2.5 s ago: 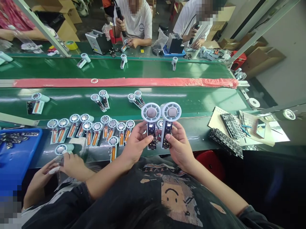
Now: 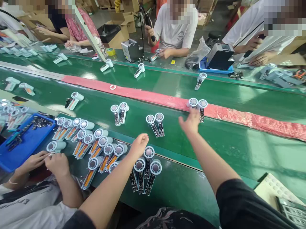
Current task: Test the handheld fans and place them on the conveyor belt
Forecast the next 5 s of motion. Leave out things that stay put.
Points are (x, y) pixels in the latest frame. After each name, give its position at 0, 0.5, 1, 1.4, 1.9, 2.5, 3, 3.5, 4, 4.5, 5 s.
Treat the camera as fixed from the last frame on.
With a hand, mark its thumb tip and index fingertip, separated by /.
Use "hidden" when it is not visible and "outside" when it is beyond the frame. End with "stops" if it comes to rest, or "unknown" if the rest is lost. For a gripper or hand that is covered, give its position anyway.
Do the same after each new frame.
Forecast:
light blue handheld fan: (153, 124) (156, 130) (116, 183) (79, 202) (72, 219) (112, 224) (133, 226) outside outside outside (122, 195)
light blue handheld fan: (160, 123) (169, 129) (139, 207) outside outside outside outside outside outside outside (152, 226)
left hand: (149, 137)/(148, 135) (165, 136)/(160, 134) (113, 203)/(126, 176) outside/(98, 195) outside/(96, 204) outside/(125, 206) outside/(137, 202) outside/(131, 213) outside/(128, 219) outside/(126, 218) (125, 214)/(133, 192)
right hand: (176, 117)/(179, 113) (164, 142)/(168, 132) (130, 225)/(145, 185) outside/(115, 209) outside outside outside outside outside outside outside/(155, 211)

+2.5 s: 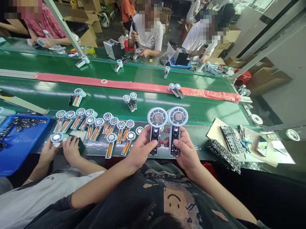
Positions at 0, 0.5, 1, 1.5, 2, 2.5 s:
light blue handheld fan: (156, 126) (165, 124) (163, 127) (163, 127) (160, 128) (148, 135)
light blue handheld fan: (176, 125) (187, 122) (186, 123) (186, 126) (183, 127) (171, 133)
left hand: (157, 140)/(156, 127) (168, 137)/(161, 125) (169, 140)/(160, 128) (169, 141)/(160, 129) (165, 142)/(159, 130) (152, 144)/(152, 137)
right hand: (172, 140)/(174, 128) (183, 136)/(181, 124) (184, 138)/(179, 126) (183, 140)/(180, 127) (178, 141)/(177, 129) (169, 144)/(168, 137)

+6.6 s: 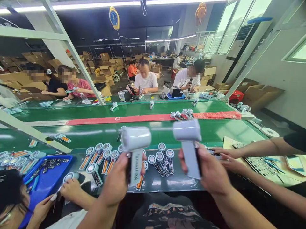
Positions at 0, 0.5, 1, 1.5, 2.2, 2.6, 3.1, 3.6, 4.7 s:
light blue handheld fan: hidden (153, 155) (156, 155) (165, 158) (162, 166) (171, 162) (179, 156) (176, 149) (157, 116)
light blue handheld fan: (188, 143) (174, 148) (175, 150) (184, 154) (178, 155) (187, 153) (190, 147) (181, 148) (162, 116)
right hand: (201, 149)/(187, 150) (172, 159)/(175, 146) (172, 160)/(176, 149) (179, 166)/(183, 152) (175, 167)/(175, 154) (184, 165)/(180, 152) (189, 166)/(181, 153) (181, 167)/(177, 154) (157, 123)/(164, 118)

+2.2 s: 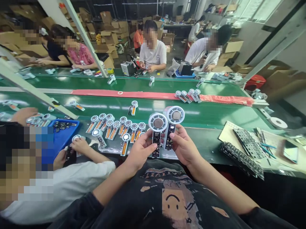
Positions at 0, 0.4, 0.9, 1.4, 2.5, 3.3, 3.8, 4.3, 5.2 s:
light blue handheld fan: (157, 130) (166, 129) (175, 127) (174, 122) (159, 93) stops
light blue handheld fan: (174, 123) (183, 122) (187, 120) (179, 123) (165, 94) stops
light blue handheld fan with loose circuit board: (134, 107) (134, 107) (134, 107) (134, 107) (134, 107) (154, 110) (173, 122) (191, 130) (175, 148)
left hand: (159, 144)/(157, 131) (167, 142)/(161, 131) (177, 139)/(167, 133) (179, 136)/(169, 131) (139, 138)/(142, 142) (150, 144)/(149, 144) (171, 131)/(166, 130) (185, 131)/(179, 137) (171, 154)/(168, 150)
right hand: (169, 134)/(171, 125) (178, 133)/(177, 124) (183, 137)/(178, 126) (176, 139)/(174, 129) (159, 101)/(166, 97) (156, 120)/(156, 119) (181, 137)/(176, 136) (194, 146)/(188, 137) (177, 157)/(176, 160)

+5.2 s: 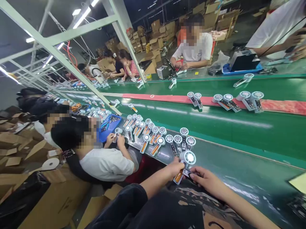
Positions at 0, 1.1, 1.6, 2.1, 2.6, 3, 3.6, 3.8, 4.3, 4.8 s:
light blue handheld fan with loose circuit board: (186, 165) (206, 167) (210, 165) (206, 161) (208, 161) (206, 164) (205, 163) (205, 159) stops
left hand: (187, 169)/(186, 163) (199, 171)/(201, 167) (203, 171)/(208, 174) (200, 168)/(201, 165) (201, 168)/(204, 168) (206, 172)/(206, 169) (206, 170)/(206, 171) (205, 167)/(204, 170) (198, 164)/(198, 154) (197, 159)/(201, 150)
right hand: (189, 176)/(189, 178) (209, 179)/(208, 180) (210, 180)/(211, 177) (207, 174)/(208, 174) (204, 172)/(206, 172) (208, 178)/(211, 177) (210, 177)/(212, 177) (207, 173)/(210, 175) (205, 170)/(206, 171) (205, 168)/(204, 165)

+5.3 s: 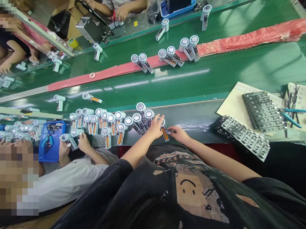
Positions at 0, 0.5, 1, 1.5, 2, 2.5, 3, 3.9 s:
light blue handheld fan with loose circuit board: (163, 128) (161, 128) (161, 127) (164, 129) (170, 121) (144, 131) (123, 137) (109, 117)
light blue handheld fan: (149, 116) (149, 116) (149, 116) (149, 116) (149, 116) (149, 116) (151, 118) (90, 122)
left hand: (159, 130)/(164, 117) (162, 132)/(161, 122) (162, 132)/(161, 122) (163, 133)/(164, 122) (160, 144)/(159, 136) (149, 135)/(148, 132) (126, 137)/(130, 140) (106, 126)/(118, 120)
right hand: (170, 133)/(166, 130) (169, 132)/(165, 126) (167, 132)/(165, 127) (169, 133)/(167, 126) (171, 128)/(172, 130) (154, 148)/(144, 134) (149, 124)/(151, 121) (105, 131)/(117, 121)

